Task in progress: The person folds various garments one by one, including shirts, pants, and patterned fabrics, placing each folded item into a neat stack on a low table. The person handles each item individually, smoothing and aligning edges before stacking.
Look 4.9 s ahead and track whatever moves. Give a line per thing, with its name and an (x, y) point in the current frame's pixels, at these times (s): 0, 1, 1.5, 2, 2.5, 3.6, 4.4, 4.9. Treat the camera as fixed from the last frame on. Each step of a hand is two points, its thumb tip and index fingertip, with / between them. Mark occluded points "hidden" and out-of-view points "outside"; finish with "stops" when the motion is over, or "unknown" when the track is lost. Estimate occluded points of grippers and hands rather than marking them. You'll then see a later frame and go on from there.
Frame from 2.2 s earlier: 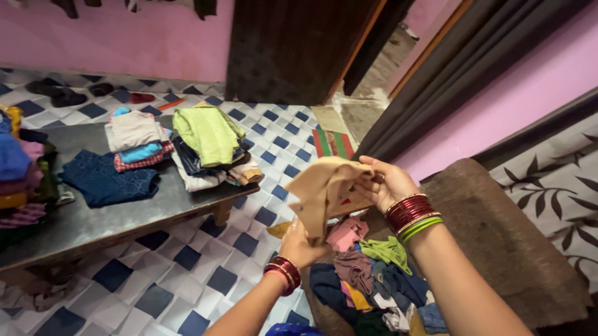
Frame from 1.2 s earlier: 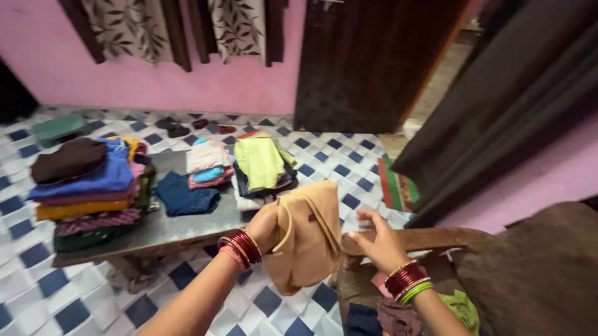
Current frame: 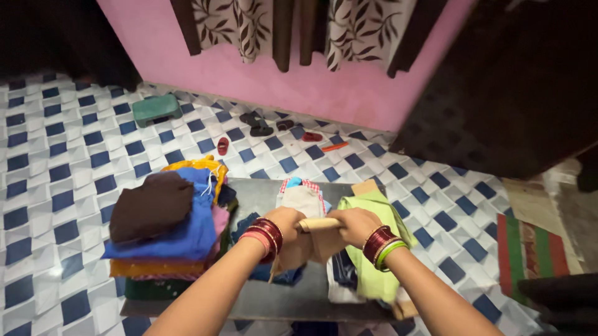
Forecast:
beige garment: (310, 241) (303, 190) (305, 189) (285, 204) stops
left hand: (293, 229)/(307, 223) (302, 211)/(302, 193) (304, 210)/(303, 190) (346, 251)/(351, 222) outside outside outside unknown
right hand: (342, 226)/(327, 218) (314, 215)/(314, 197) (307, 210)/(312, 194) (356, 264)/(370, 238) outside outside outside outside

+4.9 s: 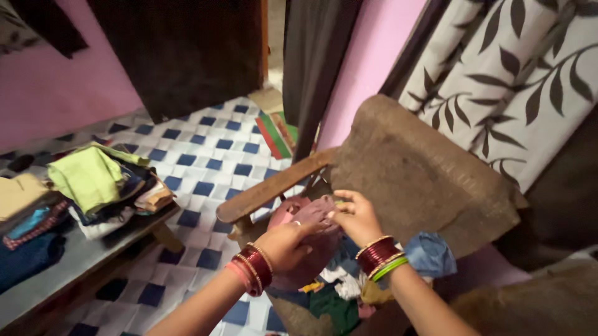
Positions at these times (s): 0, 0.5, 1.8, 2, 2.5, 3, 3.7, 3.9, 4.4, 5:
small mauve garment: (313, 238) (313, 233) (213, 269) (184, 276) (54, 246) (23, 211) (71, 163) (88, 161) (102, 164) (110, 169)
left hand: (310, 250)/(327, 226) (298, 226)/(301, 214) (218, 280)/(199, 271) (153, 299)/(157, 294) (4, 283)/(7, 270) (17, 208)/(13, 203) (58, 171)/(58, 148) (74, 167)/(72, 144) (87, 171)/(80, 154) (109, 174)/(103, 155)
right hand: (333, 215)/(335, 196) (317, 199)/(309, 188) (215, 254)/(206, 239) (182, 247)/(185, 240) (73, 225)/(61, 218) (25, 211)/(7, 209) (77, 173)/(66, 171) (94, 174)/(86, 173) (104, 182)/(100, 177) (98, 186)/(105, 174)

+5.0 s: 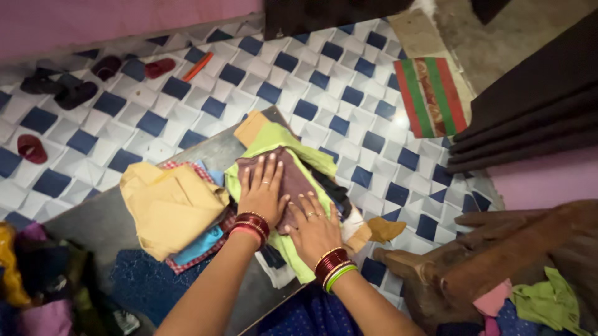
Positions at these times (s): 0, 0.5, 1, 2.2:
small mauve garment: (285, 187) (273, 169) (273, 169) hidden
left hand: (288, 197)/(279, 163) (387, 254)/(386, 225) outside (509, 296)/(503, 279)
right hand: (290, 229)/(293, 205) (403, 288)/(418, 259) outside (501, 286)/(508, 265)

